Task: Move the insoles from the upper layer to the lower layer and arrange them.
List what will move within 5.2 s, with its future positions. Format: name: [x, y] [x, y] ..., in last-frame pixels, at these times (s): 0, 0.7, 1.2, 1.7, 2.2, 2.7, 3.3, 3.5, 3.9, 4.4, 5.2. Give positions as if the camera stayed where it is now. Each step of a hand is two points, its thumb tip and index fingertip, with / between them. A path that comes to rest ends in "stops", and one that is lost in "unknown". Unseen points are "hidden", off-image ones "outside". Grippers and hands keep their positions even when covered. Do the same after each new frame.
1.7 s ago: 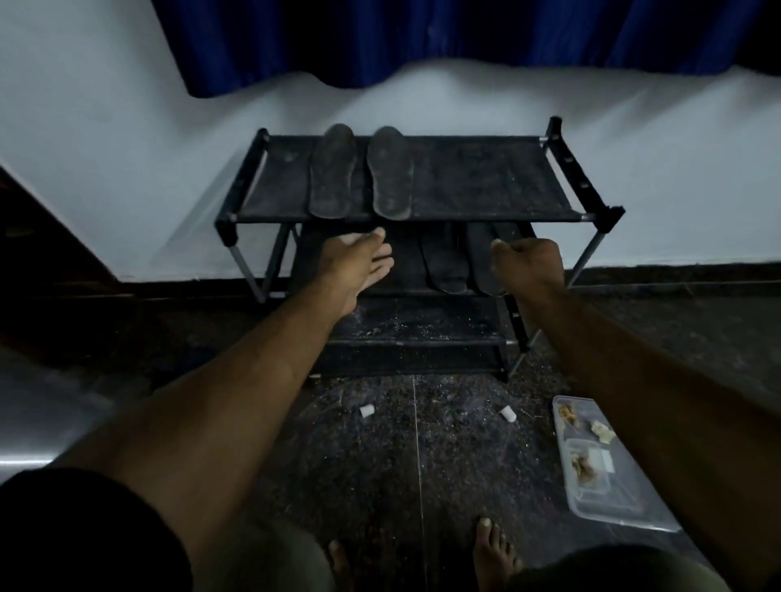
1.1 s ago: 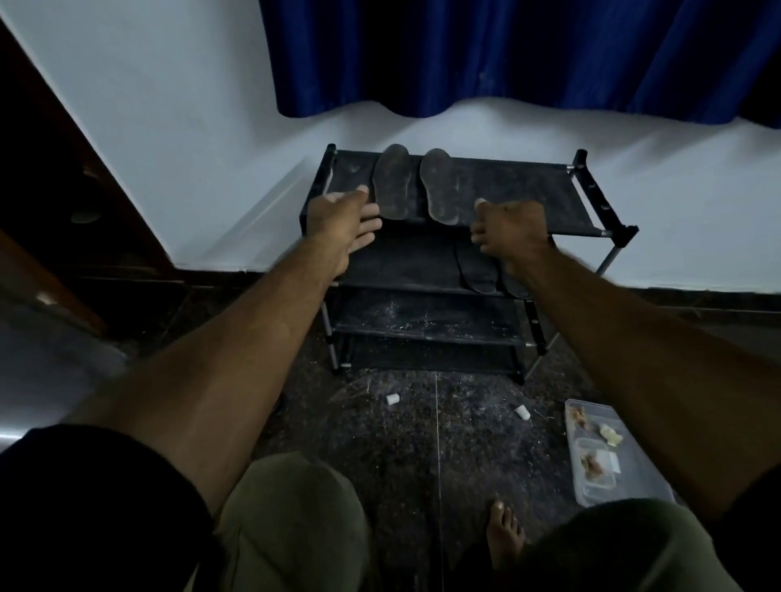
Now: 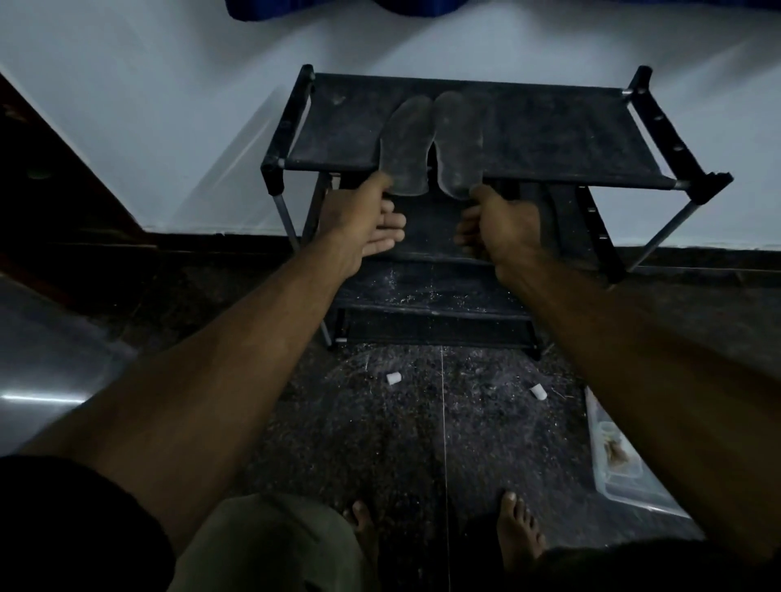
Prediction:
grey insole: [408, 144] [404, 145] [386, 273] [381, 262] [387, 210] stops
grey insole: [459, 144] [461, 157] [447, 262] [447, 269] [436, 215] stops
left hand: [390, 175]/[397, 206] [397, 181]/[396, 184] [378, 318]/[381, 318] [376, 293]/[376, 293] [381, 221]/[372, 222] [383, 222]/[379, 224] [376, 231]/[370, 232] [376, 231]/[370, 233] [378, 231]/[368, 230] [377, 232]/[370, 232] [382, 225]/[369, 228]
right hand: [473, 188]/[462, 217] [480, 187]/[484, 197] [474, 319]/[472, 322] [466, 306]/[467, 305] [449, 236]/[449, 238] [449, 231]/[446, 244] [445, 238]/[446, 249] [440, 239]/[446, 242] [439, 236]/[448, 237] [443, 236]/[451, 237] [450, 231]/[451, 243]

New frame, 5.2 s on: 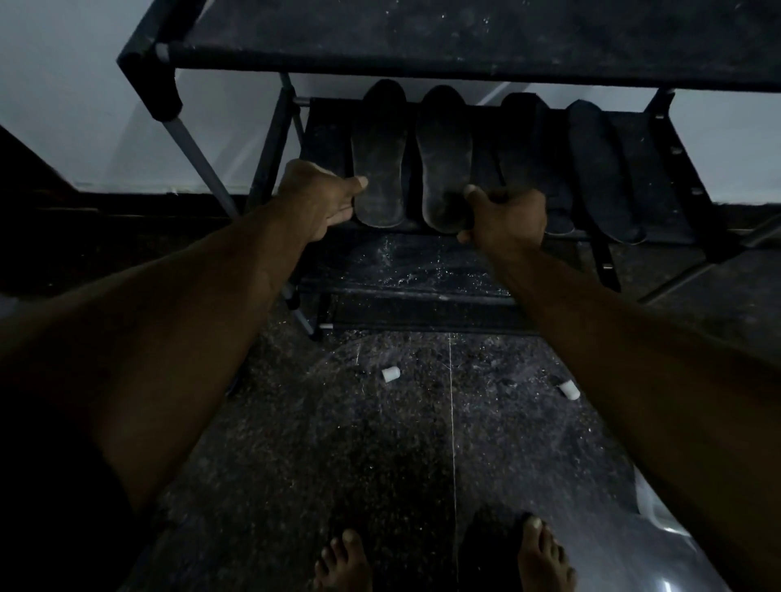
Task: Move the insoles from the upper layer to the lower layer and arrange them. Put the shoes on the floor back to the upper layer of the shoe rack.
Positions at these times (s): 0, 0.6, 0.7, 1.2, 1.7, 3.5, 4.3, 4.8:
grey insole: [381, 155] [365, 163] stops
blue sneaker: outside outside outside outside outside [33, 544] [137, 527] [208, 480]
blue sneaker: [170, 367] [170, 367] [170, 367] [170, 367] [170, 367] [204, 375] [219, 367] [236, 366]
left hand: [368, 178]/[348, 182] [232, 265]/[230, 267] [127, 254]/[112, 259] outside outside [247, 518]/[235, 511] [215, 514]/[204, 498] [262, 524]/[258, 498]
right hand: [472, 185]/[473, 203] [437, 219]/[438, 262] [397, 211]/[406, 267] outside [164, 364]/[181, 384] [243, 405]/[249, 395] [252, 389]/[267, 380] [272, 390]/[288, 382]

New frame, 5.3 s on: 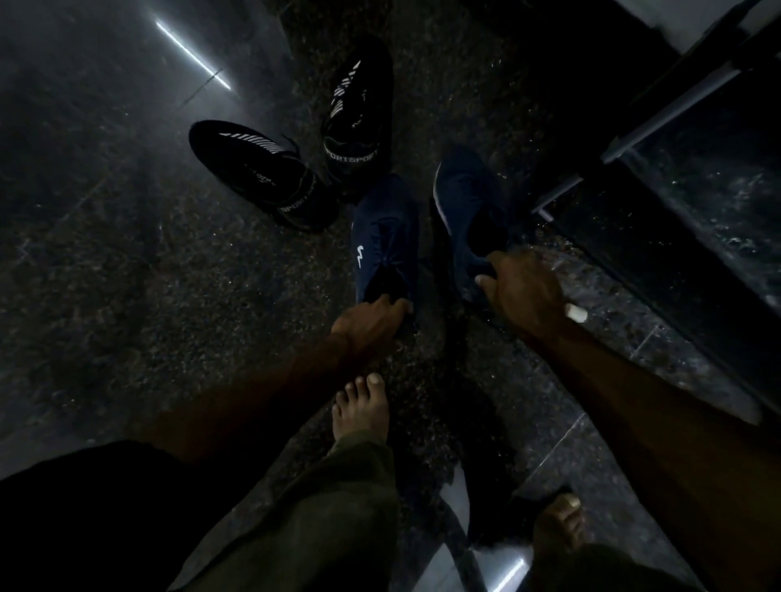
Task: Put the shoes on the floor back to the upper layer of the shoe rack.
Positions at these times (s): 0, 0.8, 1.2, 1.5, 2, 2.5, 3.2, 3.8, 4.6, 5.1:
blue sneaker: [386, 247] [386, 252] [386, 251] [387, 250] [397, 198] hidden hidden hidden hidden hidden
blue sneaker: [472, 222] [465, 246] [465, 247] [465, 247] [487, 219] hidden hidden hidden hidden hidden
left hand: [400, 338]/[405, 309] [388, 382]/[378, 368] [394, 340]/[387, 322] [370, 371]/[363, 350] [417, 378]/[389, 343] unknown
right hand: [481, 272]/[494, 268] [457, 318]/[469, 307] [460, 330]/[464, 316] [453, 321]/[463, 322] [490, 280]/[483, 256] unknown

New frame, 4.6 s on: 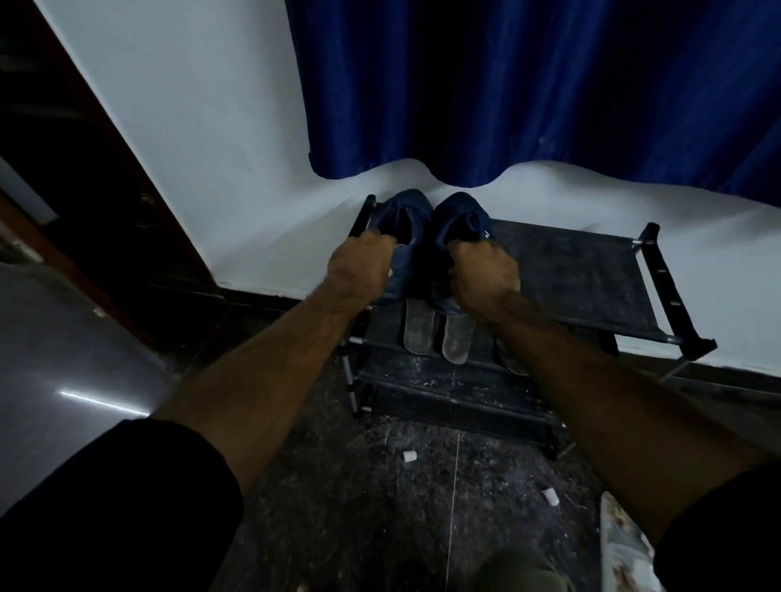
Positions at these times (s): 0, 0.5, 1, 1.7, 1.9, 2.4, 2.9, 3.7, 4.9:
blue sneaker: [400, 238] [392, 238] [391, 237] [392, 238] [389, 241] [382, 251] stops
blue sneaker: [460, 238] [455, 240] [454, 240] [453, 241] [450, 242] [457, 262] stops
black sneaker with white stripes: [236, 416] [236, 416] [236, 416] [236, 416] [236, 416] [236, 416] [236, 416] [248, 424] [172, 473]
left hand: [387, 263]/[385, 247] [374, 268]/[375, 251] [378, 269]/[376, 248] [387, 275]/[375, 253] [386, 277]/[368, 239] [166, 407]/[150, 386] [176, 503]/[165, 494] [220, 494]/[211, 488] [160, 518]/[165, 515]
right hand: [461, 274]/[459, 256] [461, 283]/[455, 261] [458, 276]/[453, 264] [457, 273]/[456, 259] [445, 276]/[454, 253] [255, 360]/[265, 343] [230, 453]/[238, 435] [248, 462]/[256, 445] [219, 500]/[214, 500]

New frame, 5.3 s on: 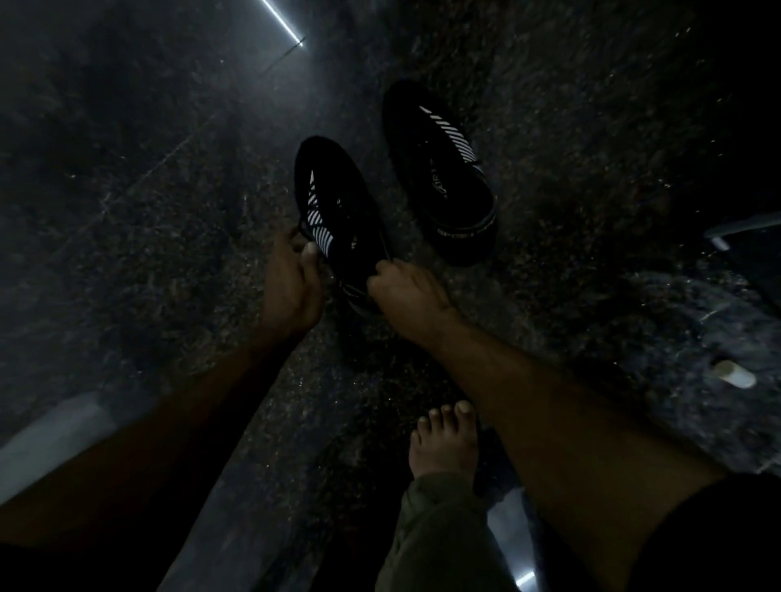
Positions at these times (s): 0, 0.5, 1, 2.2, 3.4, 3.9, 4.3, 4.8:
black sneaker with white stripes: [339, 220] [339, 216] [366, 224] hidden hidden hidden hidden hidden
black sneaker with white stripes: [441, 171] [438, 159] [473, 196] hidden hidden hidden hidden hidden
left hand: [314, 241]/[305, 228] [396, 311]/[374, 278] [418, 304]/[411, 289] unknown
right hand: [386, 288]/[379, 283] [449, 253]/[455, 206] [487, 278]/[478, 275] unknown

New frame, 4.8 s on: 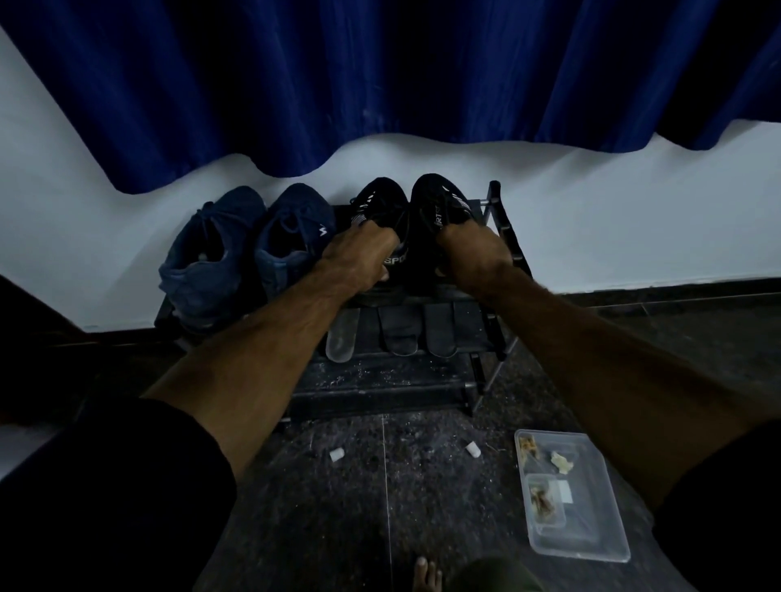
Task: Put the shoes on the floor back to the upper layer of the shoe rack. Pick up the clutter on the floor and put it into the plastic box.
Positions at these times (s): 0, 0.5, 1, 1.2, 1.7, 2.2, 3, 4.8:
black sneaker with white stripes: [379, 217] [380, 219] [381, 221] [381, 224] [376, 237] [376, 237] [376, 237] hidden
black sneaker with white stripes: [442, 215] [438, 217] [438, 219] [437, 221] [434, 232] [434, 232] [434, 232] hidden
left hand: [383, 276]/[388, 246] [384, 272]/[381, 248] [381, 260]/[381, 237] [377, 257]/[377, 230] [319, 274]/[318, 242] [191, 349]/[187, 304] [324, 428]/[319, 391] [393, 485]/[392, 480]
right hand: [447, 265]/[445, 245] [435, 270]/[437, 250] [435, 273]/[437, 242] [437, 270]/[434, 233] [438, 282]/[439, 236] [380, 334]/[390, 283] [480, 401]/[500, 346] [471, 459]/[469, 434]

